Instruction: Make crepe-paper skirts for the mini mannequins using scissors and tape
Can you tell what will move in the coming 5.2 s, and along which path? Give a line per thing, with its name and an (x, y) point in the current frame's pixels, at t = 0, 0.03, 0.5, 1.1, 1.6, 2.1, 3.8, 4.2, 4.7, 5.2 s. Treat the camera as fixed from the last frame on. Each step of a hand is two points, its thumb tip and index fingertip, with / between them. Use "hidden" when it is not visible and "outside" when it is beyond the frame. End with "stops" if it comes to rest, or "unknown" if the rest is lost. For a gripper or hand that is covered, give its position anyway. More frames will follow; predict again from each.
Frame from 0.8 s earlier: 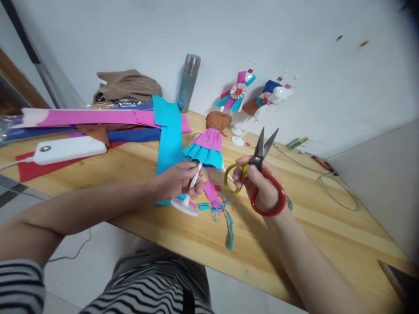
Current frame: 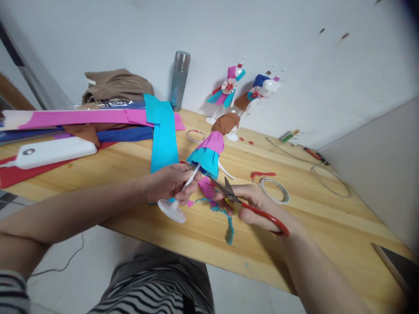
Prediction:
mini mannequin in brown, pink and turquoise dress: (210, 150) (211, 150) (217, 159) (218, 158) (218, 157) (219, 156) (222, 164) (223, 164) (222, 162) (221, 159)
scissors with red and yellow handles: (239, 202) (240, 203) (242, 206) (242, 206) (242, 204) (244, 206) (243, 212) (243, 213) (242, 212) (246, 212)
left hand: (199, 171)/(197, 180) (199, 172)/(197, 181) (203, 180)/(200, 187) (203, 179)/(201, 188) (203, 179)/(200, 187) (204, 180)/(200, 187) (206, 188)/(194, 197) (204, 186)/(194, 197) (204, 186)/(196, 194) (203, 182)/(195, 192)
right hand: (242, 216)/(218, 208) (243, 216)/(217, 207) (243, 216)/(214, 206) (238, 218)/(224, 212) (241, 220)/(224, 213) (241, 225)/(230, 213) (229, 226)/(215, 215) (247, 234)/(219, 219) (247, 235)/(239, 228) (236, 236)/(228, 222)

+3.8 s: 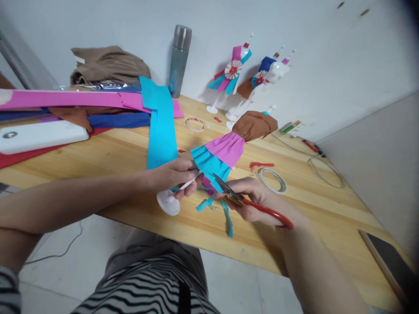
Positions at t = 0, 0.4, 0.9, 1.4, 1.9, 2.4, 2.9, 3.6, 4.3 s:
right hand: (229, 214)/(213, 203) (249, 222)/(218, 207) (249, 223)/(238, 216) (236, 224)/(227, 211) (238, 221)/(222, 205) (228, 219)/(218, 204) (245, 223)/(222, 210) (246, 223)/(236, 210) (235, 218)/(223, 205)

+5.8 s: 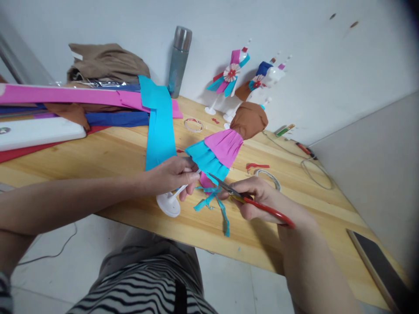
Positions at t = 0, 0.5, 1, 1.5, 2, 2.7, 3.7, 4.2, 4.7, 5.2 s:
mini mannequin in brown, pink and turquoise dress: (223, 149) (223, 150) (224, 153) (223, 153) (224, 153) (225, 154) (219, 149) (207, 134) (197, 110) (178, 82)
scissors with red and yellow handles: (244, 199) (240, 200) (237, 200) (237, 199) (239, 199) (237, 200) (233, 202) (245, 171) (237, 160) (237, 156)
left hand: (203, 176)/(192, 192) (203, 179)/(192, 194) (203, 182)/(194, 196) (203, 183)/(193, 197) (204, 183)/(194, 197) (204, 186)/(194, 201) (203, 183)/(195, 194) (198, 166)/(196, 177) (193, 147)/(191, 155) (178, 122)/(179, 127)

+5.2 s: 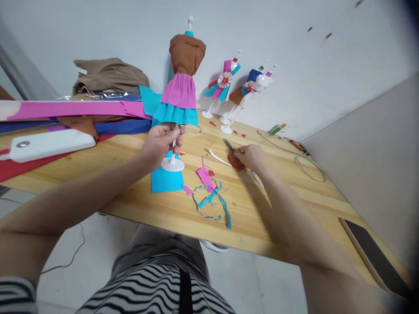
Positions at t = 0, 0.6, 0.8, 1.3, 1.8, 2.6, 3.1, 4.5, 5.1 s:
mini mannequin in brown, pink and turquoise dress: (179, 96) (185, 103) (184, 103) (188, 110) (205, 131) (194, 137) (177, 117) (181, 118) (182, 119)
scissors with red and yellow handles: (234, 156) (242, 150) (238, 150) stops
bunch of pink and turquoise paper scraps: (211, 194) (211, 194) (211, 194) (193, 194) (220, 206) (220, 202) (217, 186) (229, 195) (229, 195)
left hand: (181, 129)/(182, 134) (185, 135)/(184, 140) (185, 136)/(184, 141) (187, 140)/(187, 145) (196, 154)/(193, 161) (191, 157)/(188, 162) (182, 139)/(180, 145) (183, 141)/(183, 148) (184, 142)/(184, 150)
right hand: (234, 153)/(236, 154) (239, 149)/(241, 147) (235, 147)/(230, 144) (188, 221)/(182, 182) (219, 190)/(210, 180) (215, 179)/(219, 182) (201, 145)/(202, 147) (252, 165)/(246, 162) (255, 168)/(246, 165)

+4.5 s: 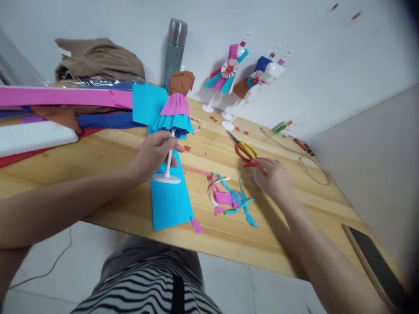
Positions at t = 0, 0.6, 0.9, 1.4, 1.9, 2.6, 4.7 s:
mini mannequin in brown, pink and turquoise dress: (175, 112) (177, 113) (177, 113) (170, 110) (177, 115) (176, 126) (207, 119)
bunch of pink and turquoise paper scraps: (228, 198) (228, 198) (225, 198) (220, 206) (209, 200) (213, 204) hidden
left hand: (178, 139)/(178, 148) (179, 141)/(179, 150) (178, 141)/(179, 149) (173, 136)/(173, 143) (179, 142)/(178, 150) (176, 147)/(176, 153) (201, 146)/(196, 160)
right hand: (255, 166)/(249, 163) (258, 170)/(248, 166) (225, 173)/(217, 169) (215, 196)/(201, 172) (204, 243)/(209, 183) (210, 214)/(203, 203) (258, 161)/(236, 142)

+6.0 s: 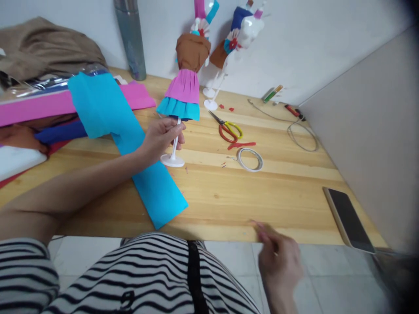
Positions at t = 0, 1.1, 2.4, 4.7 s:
mini mannequin in brown, pink and turquoise dress: (183, 92) (189, 96) (182, 94) (198, 100)
left hand: (184, 125)/(184, 129) (188, 128)/(183, 138) (181, 112)/(175, 122) (67, 64)/(63, 40)
right hand: (259, 234)/(257, 234) (270, 156)/(261, 141) (193, 66)/(191, 66) (166, 171)/(155, 169)

